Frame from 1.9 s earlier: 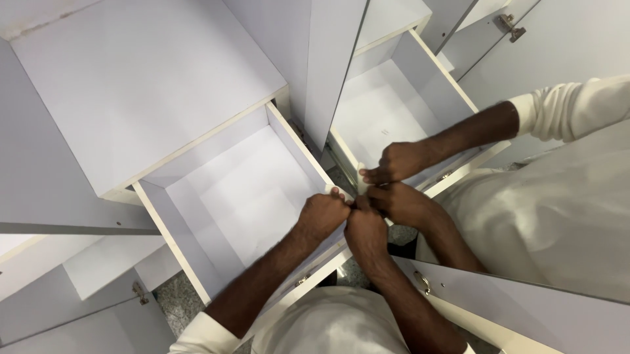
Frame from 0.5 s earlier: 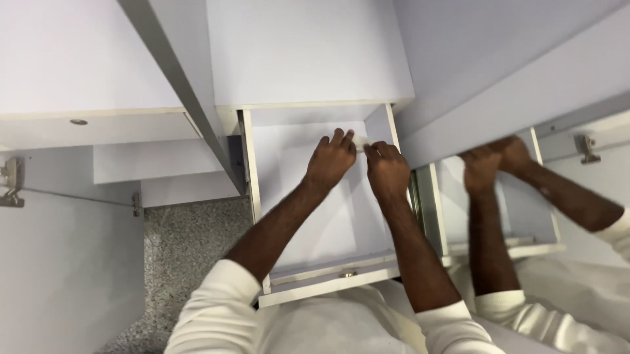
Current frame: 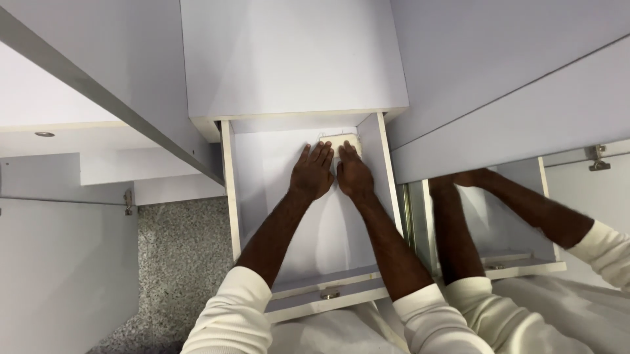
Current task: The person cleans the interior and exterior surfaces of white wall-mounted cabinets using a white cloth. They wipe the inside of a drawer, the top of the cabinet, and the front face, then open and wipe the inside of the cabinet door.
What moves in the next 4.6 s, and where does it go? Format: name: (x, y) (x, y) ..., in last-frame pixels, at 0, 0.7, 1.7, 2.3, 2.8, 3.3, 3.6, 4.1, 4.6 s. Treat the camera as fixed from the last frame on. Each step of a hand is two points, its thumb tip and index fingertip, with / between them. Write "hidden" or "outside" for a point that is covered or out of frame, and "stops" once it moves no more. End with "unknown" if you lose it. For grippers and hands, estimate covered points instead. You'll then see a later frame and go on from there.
folded white cloth: (341, 146) (290, 135) (272, 180) (330, 182) (331, 202) (283, 211) (245, 220) (258, 270) hidden
left hand: (330, 172)/(330, 149) (291, 159)/(281, 140) (281, 208)/(270, 193) (324, 207)/(326, 190) (315, 224)/(324, 208) (272, 235)/(273, 224) (236, 257)/(232, 244) (245, 289)/(243, 289) (248, 298)/(246, 294)
right hand: (341, 164)/(342, 146) (299, 153)/(290, 136) (300, 194)/(279, 185) (339, 204)/(339, 189) (337, 226)/(337, 217) (302, 232)/(292, 215) (270, 237)/(252, 228) (283, 290)/(263, 287) (270, 298)/(262, 294)

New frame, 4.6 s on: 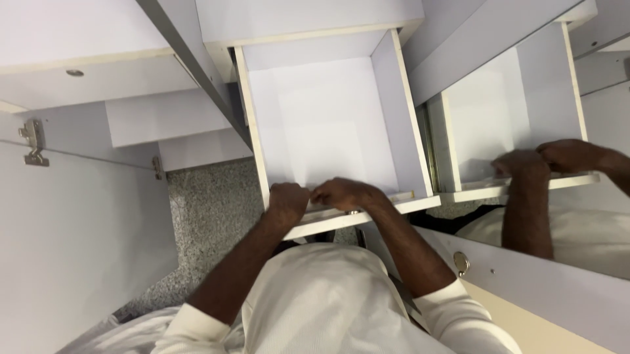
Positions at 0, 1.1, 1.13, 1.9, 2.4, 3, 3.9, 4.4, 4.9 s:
left hand: (299, 206)/(296, 203) (339, 211)/(354, 212) (340, 211)/(360, 210) (362, 208)/(361, 207) (387, 210)/(387, 208) (395, 207)/(392, 204) (308, 225)/(305, 217) (305, 222)/(297, 224) (340, 219)/(331, 209)
right hand: (322, 200)/(312, 200) (371, 205)/(370, 210) (376, 202)/(375, 206) (385, 205)/(388, 212) (405, 203)/(409, 209) (409, 204)/(405, 201) (321, 227)/(318, 220) (311, 234)/(313, 229) (358, 216)/(357, 211)

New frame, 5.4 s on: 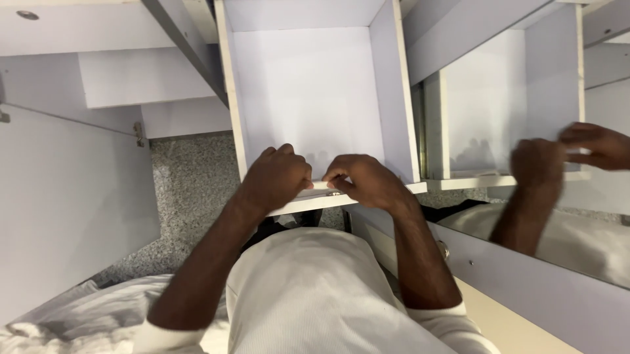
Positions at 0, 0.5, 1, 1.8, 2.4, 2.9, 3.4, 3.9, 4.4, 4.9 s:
folded white cloth: (319, 185) (298, 205) (301, 186) (273, 64) (275, 43) (280, 3) outside (272, 6) outside outside
white wooden drawer: (319, 103) (319, 103) (321, 93) (308, 34) (309, 17) outside outside outside outside outside
left hand: (311, 189)/(302, 185) (288, 219)/(287, 203) (286, 198)/(287, 191) (260, 71)/(260, 64) (256, 48)/(257, 37) (262, 6)/outside (262, 7)/outside (250, 13)/(252, 6) outside outside
right hand: (331, 186)/(327, 181) (313, 213)/(314, 211) (316, 193)/(311, 187) (290, 68)/(285, 61) (288, 47)/(286, 40) (288, 2)/(292, 3) outside (284, 7)/(286, 7) outside outside/(394, 8)

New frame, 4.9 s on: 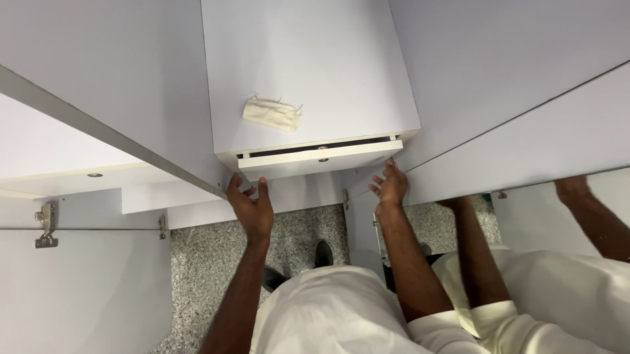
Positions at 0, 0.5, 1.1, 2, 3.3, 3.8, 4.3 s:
folded white cloth: (271, 114) (271, 114) (271, 114) (269, 141) (83, 249) (130, 132) (229, 67)
left hand: (264, 181)/(239, 174) (285, 188)/(256, 171) (266, 163)/(265, 157) (264, 158)/(261, 147) (92, 262)/(81, 252) (98, 153)/(106, 126) (218, 94)/(221, 83)
right hand: (389, 163)/(388, 164) (348, 179)/(370, 164) (324, 191)/(346, 158) (287, 152)/(279, 148) (109, 233)/(94, 231) (174, 152)/(154, 136) (233, 84)/(236, 69)

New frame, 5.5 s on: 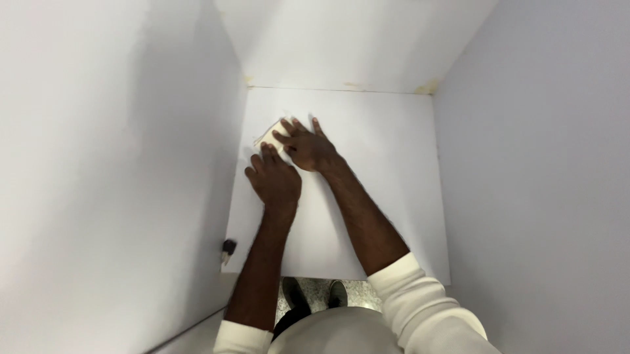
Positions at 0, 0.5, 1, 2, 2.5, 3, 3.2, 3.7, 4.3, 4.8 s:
folded white cloth: (275, 138) (273, 155) (421, 161) (376, 230) (276, 170) (257, 163) (263, 222) (282, 235) (390, 265) (397, 254)
left hand: (282, 165)/(267, 146) (276, 179)/(265, 163) (406, 179)/(408, 166) (359, 252)/(365, 237) (268, 188)/(258, 176) (247, 170)/(242, 167) (244, 242)/(250, 226) (271, 250)/(268, 244) (368, 273)/(372, 264) (385, 266)/(385, 256)
right hand: (287, 150)/(275, 133) (294, 168)/(277, 156) (429, 178)/(430, 160) (392, 250)/(388, 228) (306, 199)/(280, 174) (289, 184)/(260, 166) (300, 231)/(268, 221) (294, 259)/(292, 244) (380, 294)/(378, 273) (391, 275)/(397, 251)

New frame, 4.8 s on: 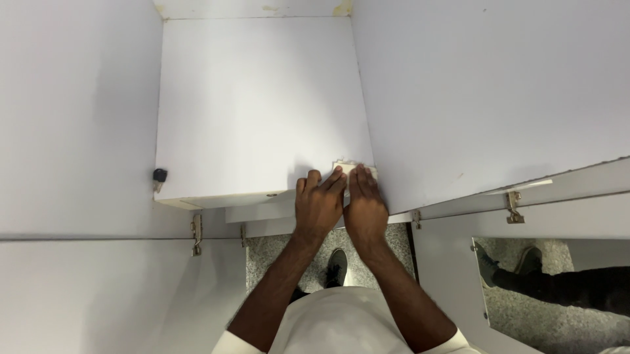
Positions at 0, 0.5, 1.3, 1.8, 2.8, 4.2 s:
folded white cloth: (353, 174) (331, 156) (171, 196) (253, 188) (355, 170) (329, 120)
left hand: (343, 185)/(342, 176) (322, 166)/(317, 161) (175, 220)/(168, 209) (245, 206)/(247, 190) (338, 172)/(338, 165) (218, 172)/(217, 169)
right hand: (352, 196)/(354, 173) (345, 171)/(332, 151) (204, 200)/(185, 196) (267, 203)/(253, 192) (350, 182)/(346, 164) (293, 207)/(289, 197)

